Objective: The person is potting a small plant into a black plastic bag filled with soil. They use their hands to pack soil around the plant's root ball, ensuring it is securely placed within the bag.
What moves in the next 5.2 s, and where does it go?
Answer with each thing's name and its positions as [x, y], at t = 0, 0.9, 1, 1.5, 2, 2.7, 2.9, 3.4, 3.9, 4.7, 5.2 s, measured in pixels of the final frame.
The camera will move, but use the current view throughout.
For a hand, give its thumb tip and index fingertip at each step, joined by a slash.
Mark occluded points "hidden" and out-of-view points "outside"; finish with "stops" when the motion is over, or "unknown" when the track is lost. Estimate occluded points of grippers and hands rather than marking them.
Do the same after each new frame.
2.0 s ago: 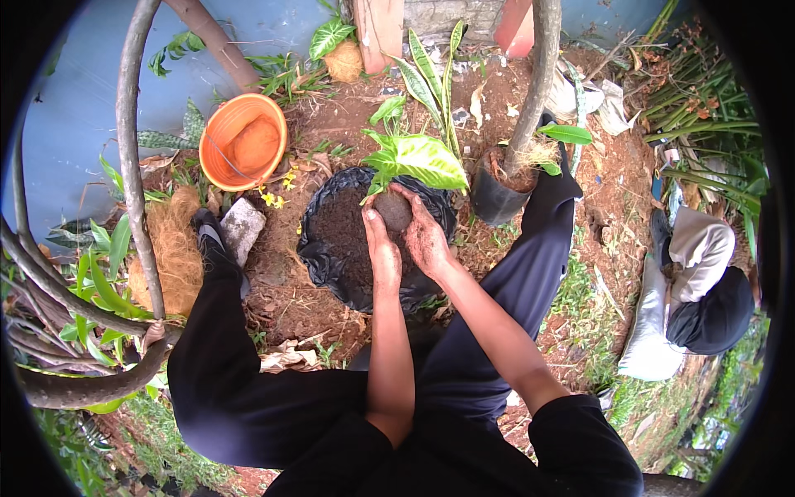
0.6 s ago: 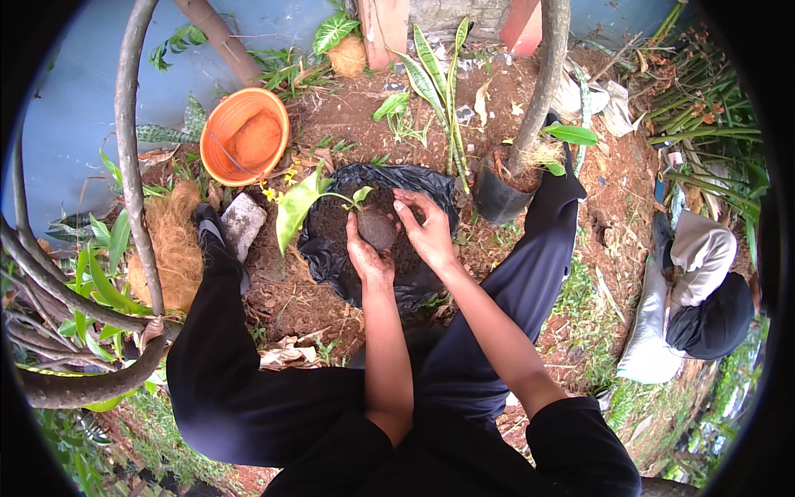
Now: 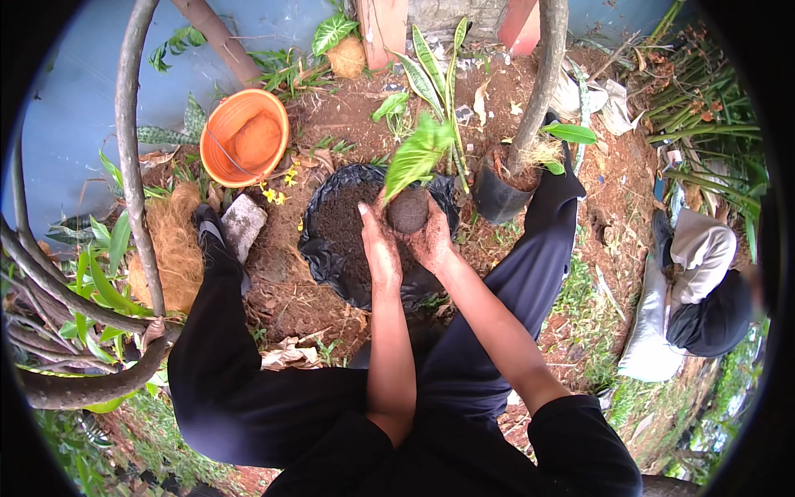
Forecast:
small leafy plant with soil root ball: [407, 209] [423, 207] [423, 207] [414, 208] [414, 210] [411, 210] [412, 209] [402, 207] [408, 204] stops
left hand: [360, 204]/[389, 187] [405, 253]/[392, 237] [399, 250]/[388, 238] [361, 211]/[361, 206] [370, 217]/[368, 207] [366, 223]/[354, 199] [363, 232]/[348, 202] [356, 218]/[348, 196] [358, 206]/[356, 197] [345, 204]/[366, 192] [361, 202]/[377, 187]

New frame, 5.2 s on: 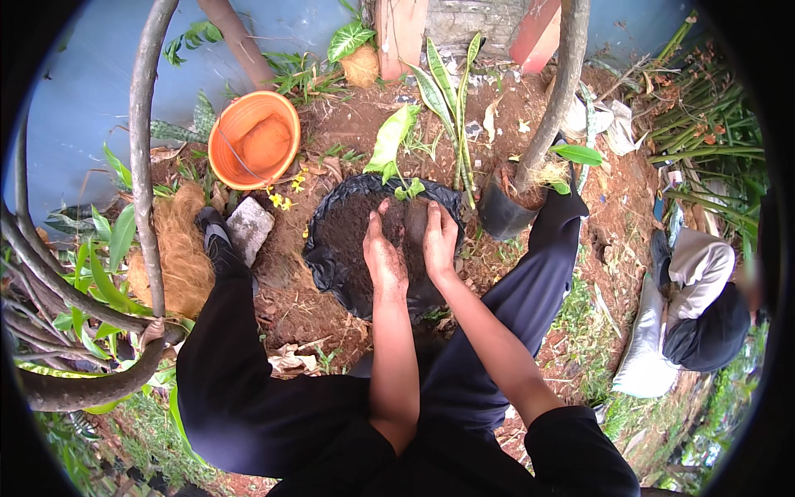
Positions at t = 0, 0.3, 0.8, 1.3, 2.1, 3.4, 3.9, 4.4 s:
small leafy plant with soil root ball: [415, 216] [405, 215] [410, 207] [408, 218] [402, 213] [411, 225] [415, 231] [405, 244]
left hand: [370, 214]/[385, 200] [375, 213]/[388, 200] [418, 210]/[399, 204] [381, 203]/[382, 192] [398, 207]/[381, 201] [370, 213]/[387, 205] [379, 214]/[410, 209] [384, 223]/[414, 209]
right hand: [432, 204]/[422, 202] [426, 207]/[418, 202] [414, 215]/[415, 202] [430, 200]/[417, 196] [426, 207]/[401, 201] [434, 203]/[417, 202] [434, 212]/[417, 212] [417, 228]/[403, 227]

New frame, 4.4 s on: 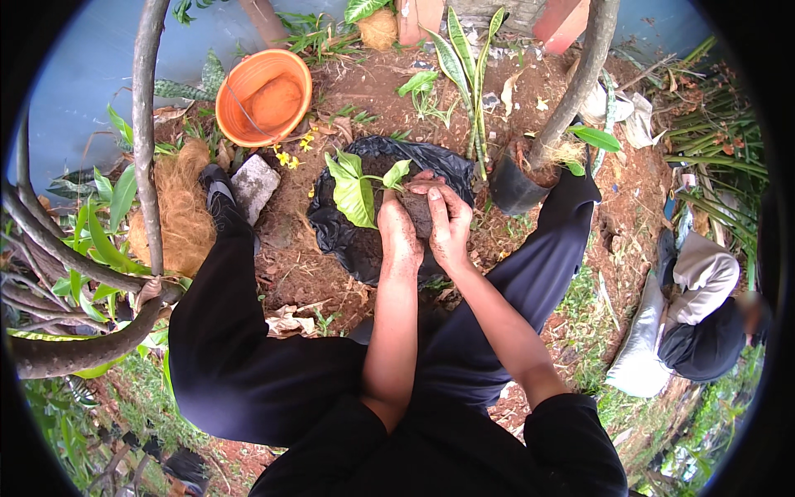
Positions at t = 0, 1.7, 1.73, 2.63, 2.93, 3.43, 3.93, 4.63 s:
small leafy plant with soil root ball: [416, 207] [425, 204] [425, 204] [427, 197] [424, 202] [428, 203] [433, 205] [457, 195]
left hand: [395, 184]/[427, 173] [399, 182]/[423, 196] [398, 181]/[424, 193] [401, 175]/[428, 197] [393, 172]/[427, 177] [376, 171]/[392, 159] [388, 170]/[418, 161] [446, 183]/[441, 172]
right hand: [430, 192]/[416, 190] [415, 197]/[416, 186] [415, 196]/[417, 185] [443, 181]/[428, 181] [460, 167]/[435, 154] [442, 181]/[420, 177] [445, 187]/[425, 188] [467, 180]/[446, 171]

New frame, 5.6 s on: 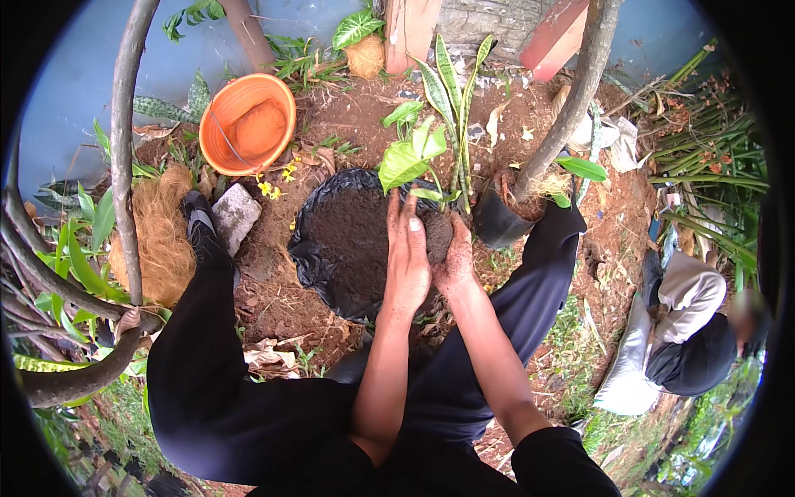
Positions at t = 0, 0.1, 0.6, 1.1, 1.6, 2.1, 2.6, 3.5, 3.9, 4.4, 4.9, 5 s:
left hand: [418, 219]/[411, 191] [409, 215]/[400, 187] [425, 221]/[405, 196] [413, 219]/[402, 200] [426, 228]/[400, 203] [415, 221]/[396, 201] [409, 219]/[386, 200] [421, 229]/[386, 200] [422, 231]/[383, 197] [431, 238]/[392, 200] [440, 239]/[391, 199] [441, 239]/[389, 199]
right hand: [448, 211]/[425, 203] [449, 211]/[425, 207] [458, 208]/[432, 206] [456, 208]/[433, 210] [452, 208]/[421, 216] [452, 209]/[413, 215] [449, 209]/[416, 212] [454, 208]/[432, 211] [455, 209]/[438, 209] [459, 207]/[438, 208] [453, 210]/[430, 213] [453, 211]/[429, 213]

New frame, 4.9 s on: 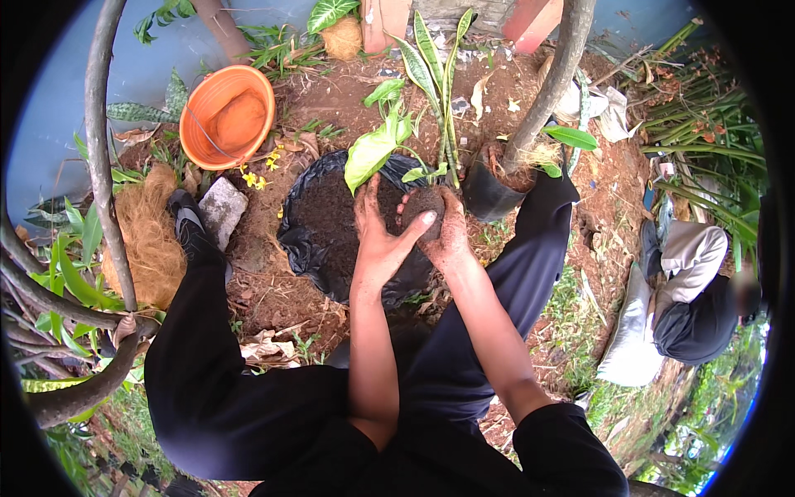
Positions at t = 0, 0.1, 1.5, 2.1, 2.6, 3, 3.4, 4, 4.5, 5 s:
small leafy plant with soil root ball: [426, 207] [427, 208] [425, 207] [424, 206] [424, 208] [422, 210] [421, 218] [425, 221] [422, 221] [421, 228]
left hand: [427, 215]/[375, 177] [428, 215]/[373, 178] [419, 213]/[368, 182] [424, 212]/[368, 183] [423, 215]/[379, 178] [409, 200]/[378, 180] [388, 196]/[386, 180] [388, 195]/[385, 183] [397, 198]/[381, 178] [409, 207]/[391, 178]

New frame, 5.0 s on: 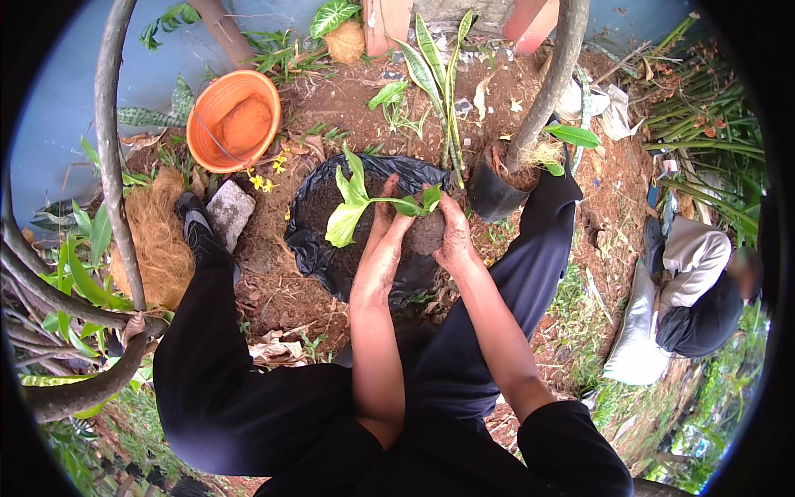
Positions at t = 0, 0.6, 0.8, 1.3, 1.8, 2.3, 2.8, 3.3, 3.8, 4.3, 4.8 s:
small leafy plant with soil root ball: [426, 227] [431, 225] [431, 224] [435, 217] [437, 212] [433, 210] stops
left hand: [414, 206]/[397, 178] [414, 204]/[399, 179] [412, 202]/[402, 180] [412, 201]/[388, 177] [418, 202]/[396, 178] [424, 204]/[381, 178] [403, 193]/[385, 179] [407, 200]/[380, 178] [421, 204]/[383, 179] [429, 208]/[395, 183] [420, 205]/[383, 179]

